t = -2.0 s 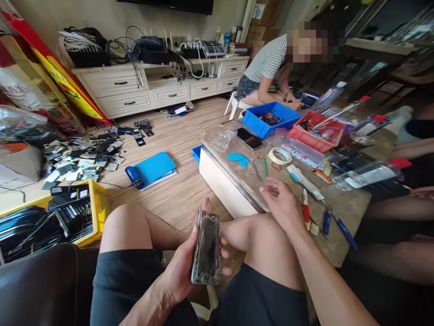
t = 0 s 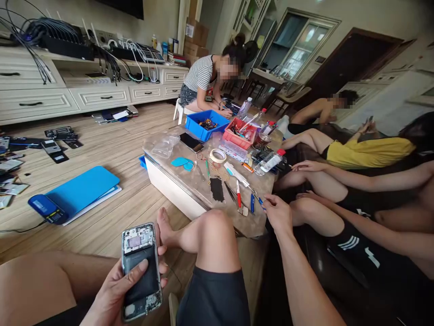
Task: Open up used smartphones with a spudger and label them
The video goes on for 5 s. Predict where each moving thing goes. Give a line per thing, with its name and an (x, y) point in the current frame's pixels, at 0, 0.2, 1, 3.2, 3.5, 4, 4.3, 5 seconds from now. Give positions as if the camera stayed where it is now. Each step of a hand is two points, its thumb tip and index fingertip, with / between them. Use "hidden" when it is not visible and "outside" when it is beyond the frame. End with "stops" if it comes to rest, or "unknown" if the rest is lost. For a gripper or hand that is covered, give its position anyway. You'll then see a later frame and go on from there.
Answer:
opened smartphone: (141, 272) (145, 274) (145, 269) (144, 286) (146, 300) (150, 300) (150, 303) (148, 308)
long metal spudger: hidden (258, 199) (225, 181) hidden (215, 210) (203, 244) (202, 256) (200, 255)
black phone battery: (142, 274) (145, 277) (145, 275) (144, 289) (146, 302) (148, 308) (149, 312) (147, 317)
left hand: (151, 259)/(156, 247) (154, 261)/(159, 250) (157, 258)/(160, 254) (134, 256)/(170, 263) (140, 264)/(177, 270) (148, 278)/(170, 258) (150, 280)/(172, 264) (150, 280)/(171, 268)

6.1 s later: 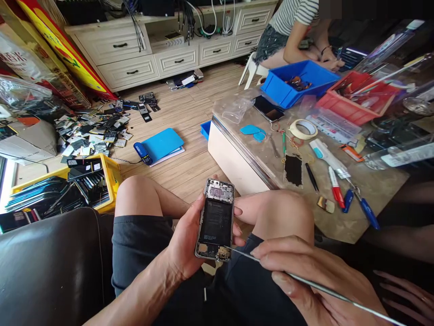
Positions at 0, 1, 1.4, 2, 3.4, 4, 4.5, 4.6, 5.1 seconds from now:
opened smartphone: (216, 220) (196, 203) (202, 208) (201, 207) (196, 202) (200, 205) (197, 207) stops
long metal spudger: (305, 282) (239, 268) (245, 270) (237, 256) (222, 255) (220, 241) (217, 234) stops
black phone battery: (216, 223) (196, 203) (202, 208) (202, 207) (196, 202) (200, 206) (198, 208) stops
left hand: (204, 194)/(241, 209) (187, 189)/(208, 187) (190, 192)/(209, 191) (194, 192)/(212, 198) (183, 187)/(209, 187) (182, 191)/(215, 199) (184, 191)/(212, 200) (186, 192)/(212, 202) (189, 192)/(212, 202)
right hand: (275, 270)/(261, 267) (236, 257)/(224, 246) (237, 250)/(222, 240) (230, 239)/(215, 228) (224, 241)/(214, 257) (220, 238)/(223, 267) (220, 234)/(232, 267) (218, 235)/(230, 268) (217, 236)/(230, 270)

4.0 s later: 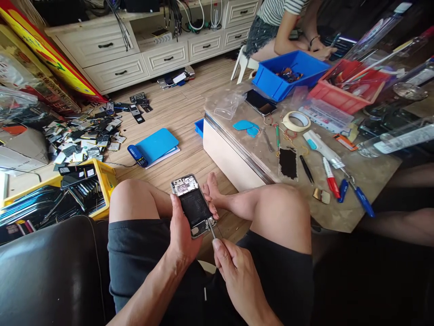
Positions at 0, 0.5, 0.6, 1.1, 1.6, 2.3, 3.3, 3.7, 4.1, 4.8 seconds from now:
opened smartphone: (193, 206) (191, 208) (190, 209) (192, 210) (191, 209) (181, 206) (192, 209) (186, 204) (187, 206) (188, 209)
long metal spudger: (216, 240) (212, 233) (210, 233) (212, 236) (209, 235) (208, 239) (208, 229) (205, 230) stops
black phone battery: (194, 206) (192, 209) (192, 209) (194, 210) (192, 209) (182, 207) (193, 209) (186, 205) (188, 207) (190, 210)
left hand: (174, 192)/(209, 198) (177, 192)/(206, 199) (179, 193)/(205, 202) (182, 192)/(206, 202) (181, 192)/(205, 200) (165, 192)/(192, 188) (179, 195)/(208, 203) (168, 190)/(198, 190) (172, 193)/(201, 199) (180, 194)/(203, 201)
right hand: (215, 237)/(220, 266) (214, 234)/(228, 266) (213, 235)/(226, 268) (212, 236)/(226, 270) (211, 236)/(221, 271) (213, 245)/(227, 278) (206, 225)/(210, 251) (207, 231)/(214, 263) (204, 229)/(209, 257) (203, 230)/(212, 262)

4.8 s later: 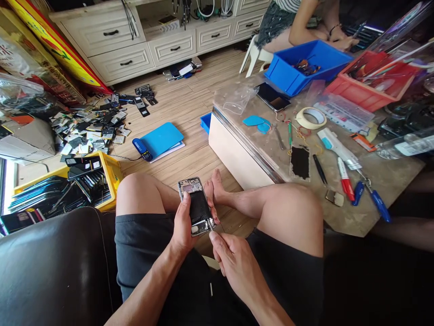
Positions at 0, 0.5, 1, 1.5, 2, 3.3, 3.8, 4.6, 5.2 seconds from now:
opened smartphone: (197, 206) (197, 206) (196, 206) (196, 207) (195, 207) (195, 204) (193, 202) (201, 201) (214, 216)
long metal spudger: (211, 229) (209, 227) (208, 227) (207, 227) (207, 227) (211, 245) (216, 241) (280, 135) (280, 139)
black phone battery: (198, 207) (199, 206) (198, 206) (198, 207) (198, 208) (198, 207) (194, 203) (199, 201) (217, 222)
left hand: (189, 190)/(211, 199) (192, 191)/(209, 199) (193, 192)/(210, 201) (194, 193)/(209, 202) (194, 193)/(209, 204) (195, 192)/(206, 203) (184, 187)/(205, 196) (194, 181)/(215, 184) (205, 203)/(217, 201)
right hand: (212, 228)/(220, 261) (209, 226)/(217, 259) (208, 226)/(214, 256) (208, 226)/(213, 254) (207, 225)/(212, 252) (203, 221)/(207, 244) (208, 232)/(219, 261) (283, 145)/(286, 141) (225, 206)/(214, 216)

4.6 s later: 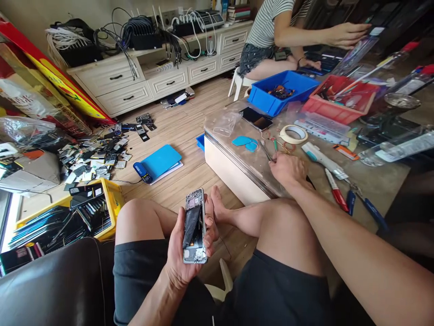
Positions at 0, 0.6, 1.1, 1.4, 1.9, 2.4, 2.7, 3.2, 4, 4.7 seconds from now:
opened smartphone: (195, 226) (212, 239) (205, 248) (212, 251) (211, 252) (210, 244) (209, 244) (210, 258) (213, 260) (215, 278)
black phone battery: (193, 226) (215, 246) (207, 254) (214, 258) (213, 257) (211, 251) (210, 250) (214, 268) (216, 265) (218, 283)
left hand: (188, 205)/(207, 208) (201, 226)/(214, 222) unknown
right hand: (271, 162)/(273, 158) (221, 228)/(212, 239) (210, 229)/(206, 251) (216, 236)/(216, 258) (218, 239)/(216, 258) (215, 246)/(213, 248) (215, 246)/(215, 249) (212, 248)/(219, 258) (219, 245)/(218, 250) (215, 259)/(225, 279)

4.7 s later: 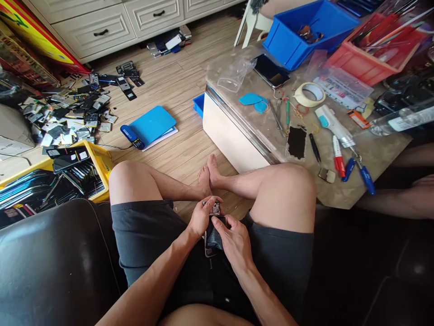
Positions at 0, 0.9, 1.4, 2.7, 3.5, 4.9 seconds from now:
opened smartphone: (213, 231) (203, 229) (214, 233) (215, 231) (213, 229) (217, 231)
black phone battery: (216, 235) (227, 230) (247, 215) (233, 199) (233, 194) (224, 193)
left hand: (216, 197)/(222, 203) (211, 202)/(208, 205) (224, 195)/(229, 207) (225, 181)/(231, 196) (238, 194)/(235, 191) (226, 188)/(228, 196)
right hand: (214, 216)/(222, 231) (225, 213)/(235, 231) (251, 200)/(244, 198) (240, 212)/(234, 214) (245, 204)/(235, 195) (240, 202)/(234, 186)

